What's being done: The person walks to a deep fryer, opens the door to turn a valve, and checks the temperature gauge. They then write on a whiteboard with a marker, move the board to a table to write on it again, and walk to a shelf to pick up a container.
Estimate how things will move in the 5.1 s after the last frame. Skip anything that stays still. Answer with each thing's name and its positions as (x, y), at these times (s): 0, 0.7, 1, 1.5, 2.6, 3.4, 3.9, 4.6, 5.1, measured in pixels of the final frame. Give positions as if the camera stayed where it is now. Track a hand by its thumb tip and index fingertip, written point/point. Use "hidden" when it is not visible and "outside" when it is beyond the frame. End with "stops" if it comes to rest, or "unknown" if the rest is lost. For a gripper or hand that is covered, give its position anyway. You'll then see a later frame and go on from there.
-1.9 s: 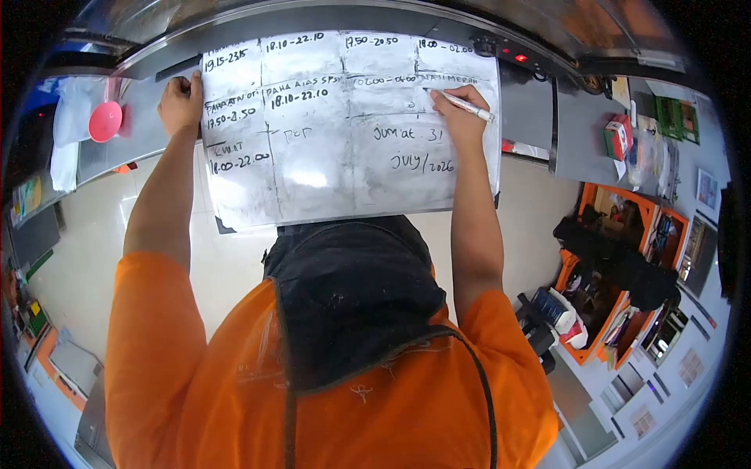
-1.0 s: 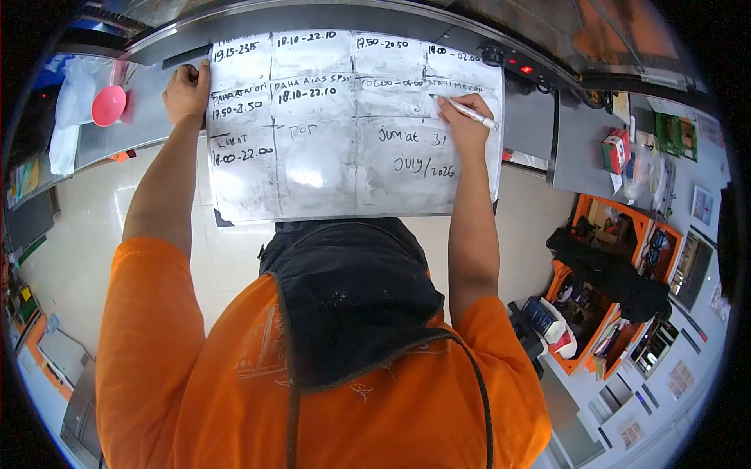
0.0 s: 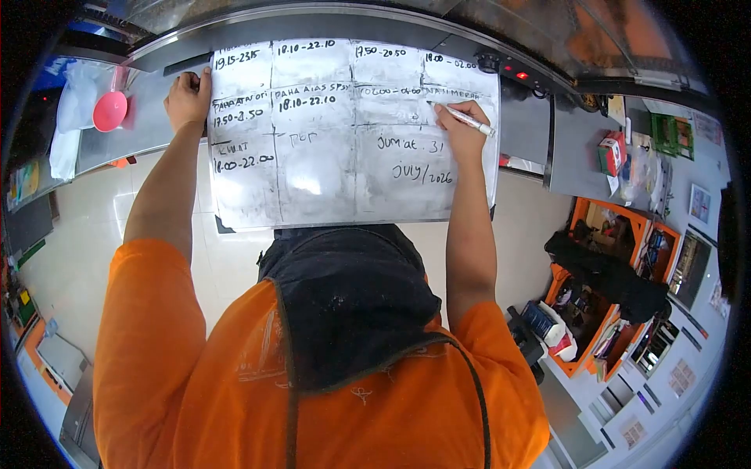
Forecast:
white marker pen: (467, 118) (467, 119) (466, 118) (467, 118) (465, 121) (472, 122) (474, 122) (499, 135) (491, 127)
right hand: (439, 109)/(450, 111) (438, 109)/(450, 110) (438, 109)/(450, 111) (438, 109)/(449, 110) (437, 109)/(447, 114) (443, 109)/(454, 117) (447, 109)/(457, 116) (472, 112)/(481, 116) (464, 116)/(475, 118)

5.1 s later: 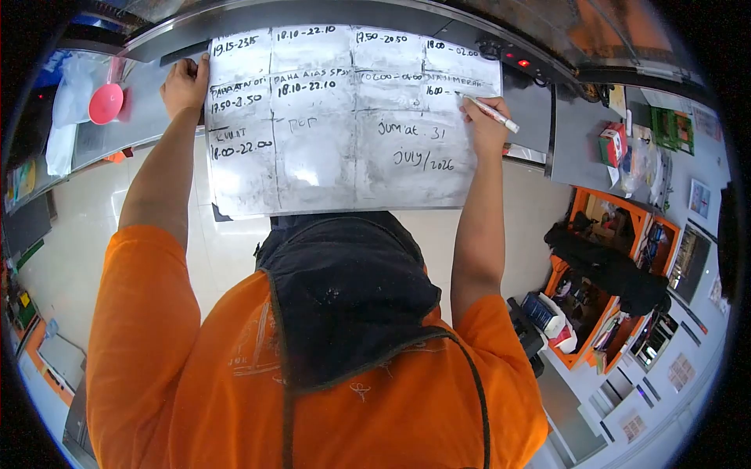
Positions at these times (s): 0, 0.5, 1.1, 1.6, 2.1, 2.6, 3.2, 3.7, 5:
white marker pen: (493, 113) (492, 113) (491, 114) (489, 113) (492, 115) (499, 118) (500, 122) (537, 204) (391, 299)
left hand: (206, 58)/(194, 73) (207, 58)/(194, 72) (207, 58)/(194, 71) (207, 57)/(194, 71) (207, 58)/(194, 71) (206, 58)/(194, 71) (207, 57)/(194, 72) (164, 95)/(159, 95) (346, 272)/(348, 273)

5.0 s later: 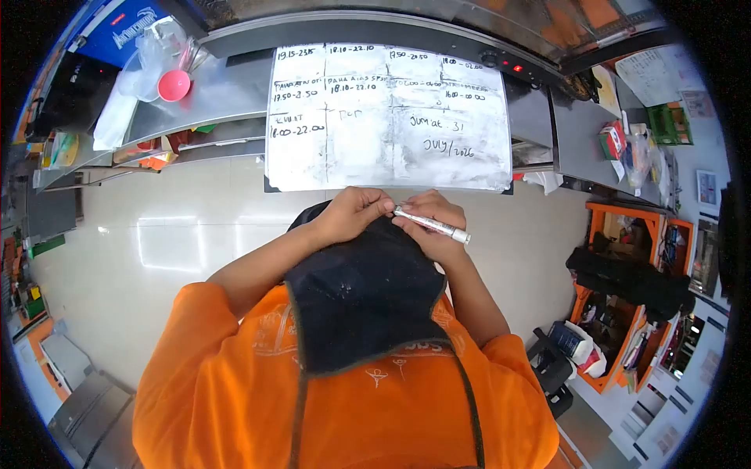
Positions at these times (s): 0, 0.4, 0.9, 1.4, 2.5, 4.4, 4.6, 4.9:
large whiteboard with handwritten grid: (388, 115) (388, 115) (388, 115) (389, 113) (392, 137) (389, 85) (385, 53) (384, 66)
white marker pen: (432, 224) (399, 243) (488, 184) (521, 161) (495, 247) (503, 130) (489, 86) (492, 93)
left hand: (392, 204)/(391, 214) (362, 219)/(362, 239) (340, 190)/(345, 193) (263, 139)/(268, 151) (254, 111)/(268, 125) (271, 110)/(266, 105) (283, 83)/(275, 82) (282, 86)/(271, 82)
right hand: (398, 222)/(408, 212) (364, 240)/(370, 229) (484, 168)/(475, 172) (513, 168)/(514, 170) (486, 234)/(487, 228) (494, 130)/(500, 126) (479, 85)/(481, 84) (481, 90)/(491, 86)

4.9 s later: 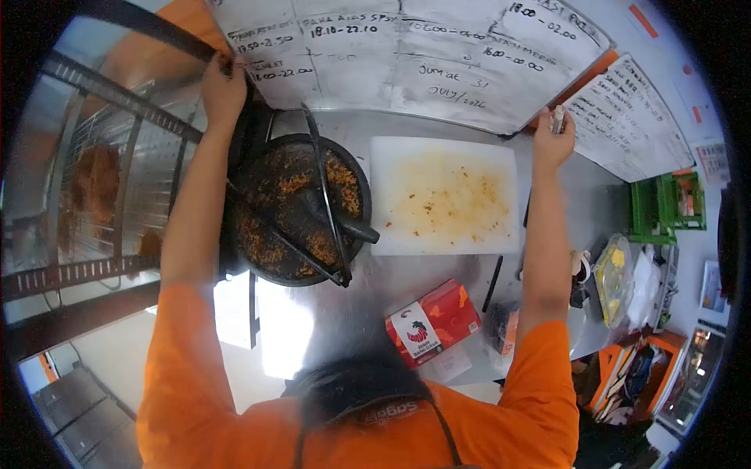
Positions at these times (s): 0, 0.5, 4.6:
white marker pen: (557, 120) (405, 113) hidden
left hand: (239, 57)/(228, 53) (352, 40)/(386, 32) unknown
right hand: (542, 112)/(555, 109) (399, 106)/(399, 76) unknown

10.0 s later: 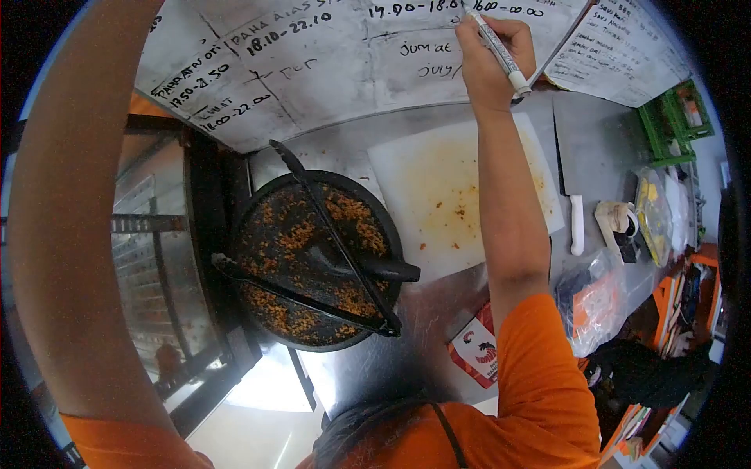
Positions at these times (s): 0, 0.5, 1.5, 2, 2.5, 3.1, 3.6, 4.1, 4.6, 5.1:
white marker pen: hidden (629, 137) outside hidden hidden hidden hidden hidden hidden hidden
crumpled white tissue: hidden hidden hidden outside outside (140, 440) (98, 427) (74, 399) (60, 363) (69, 360)

